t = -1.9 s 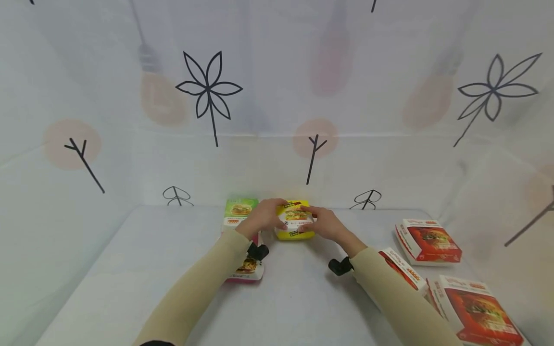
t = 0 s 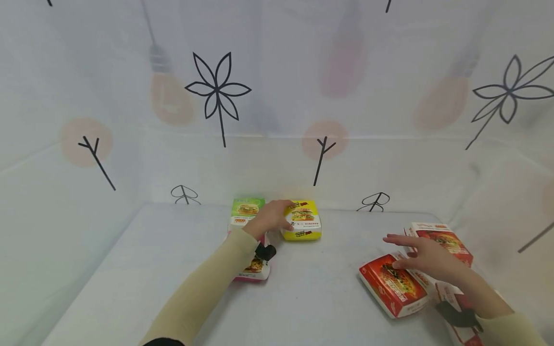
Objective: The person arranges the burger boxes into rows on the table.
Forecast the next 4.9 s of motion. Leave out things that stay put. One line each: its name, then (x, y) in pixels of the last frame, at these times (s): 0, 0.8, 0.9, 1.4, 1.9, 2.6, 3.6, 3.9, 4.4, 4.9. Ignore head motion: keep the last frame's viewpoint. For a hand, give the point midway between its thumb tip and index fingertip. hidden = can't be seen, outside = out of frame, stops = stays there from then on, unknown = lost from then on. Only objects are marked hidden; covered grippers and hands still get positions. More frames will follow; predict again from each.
red and white burger box: (395, 284) (385, 280) (381, 280) (363, 275) (342, 270) (320, 265) (313, 264) stops
right hand: (396, 254) (392, 261) (389, 261) (370, 258) (350, 254) (329, 249) (323, 248) stops

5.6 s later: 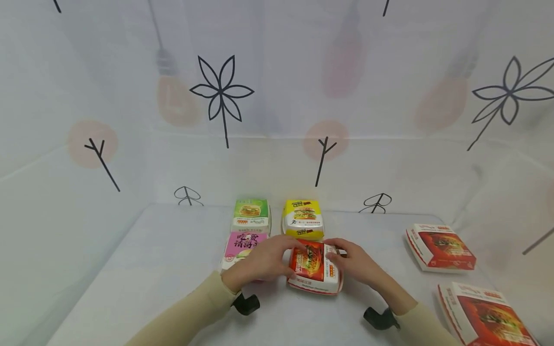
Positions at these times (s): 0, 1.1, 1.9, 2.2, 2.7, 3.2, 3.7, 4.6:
red and white burger box: (315, 265) (313, 266) (313, 267) (314, 267) (313, 268) (312, 267) (310, 263) (306, 258)
right hand: (332, 251) (337, 264) (329, 268) (330, 271) (332, 274) (330, 272) (327, 270) (324, 268)

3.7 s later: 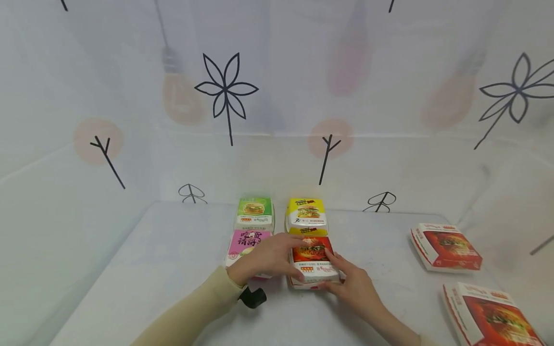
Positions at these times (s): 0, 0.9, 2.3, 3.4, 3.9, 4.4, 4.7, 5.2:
red and white burger box: (447, 247) (447, 247) (447, 247) (447, 247) (439, 246) (431, 245) (418, 241) (394, 234)
red and white burger box: (496, 319) (496, 319) (496, 319) (496, 319) (496, 319) (486, 312) (486, 314) (486, 307)
right hand: (330, 269) (328, 266) (391, 236) (462, 226) unknown

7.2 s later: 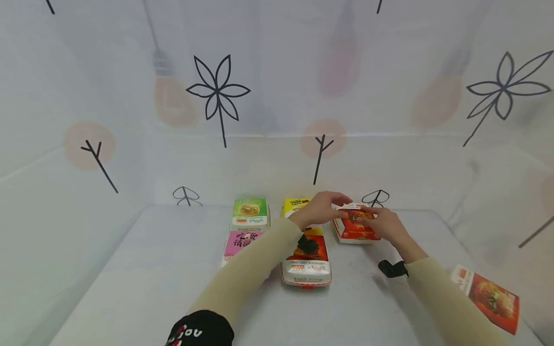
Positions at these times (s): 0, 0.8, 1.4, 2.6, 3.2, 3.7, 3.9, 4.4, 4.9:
left hand: (359, 210) (359, 222) (354, 219) (359, 225) (357, 225) (353, 225) (353, 227) (356, 225) (360, 221)
right hand: (370, 216) (374, 215) (372, 215) (377, 223) (371, 226) (370, 226) (372, 225) (375, 227) (372, 223)

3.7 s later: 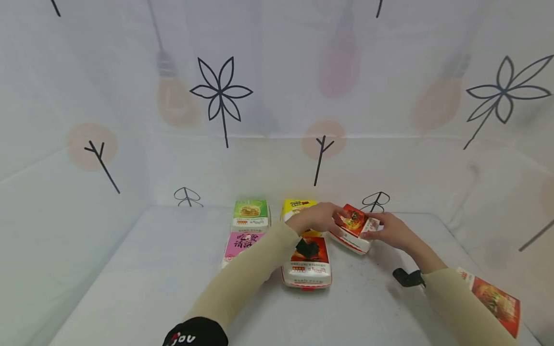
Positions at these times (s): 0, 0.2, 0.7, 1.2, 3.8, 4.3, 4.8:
red and white burger box: (480, 303) (480, 303) (480, 303) (480, 303) (480, 303) (467, 299) (455, 295)

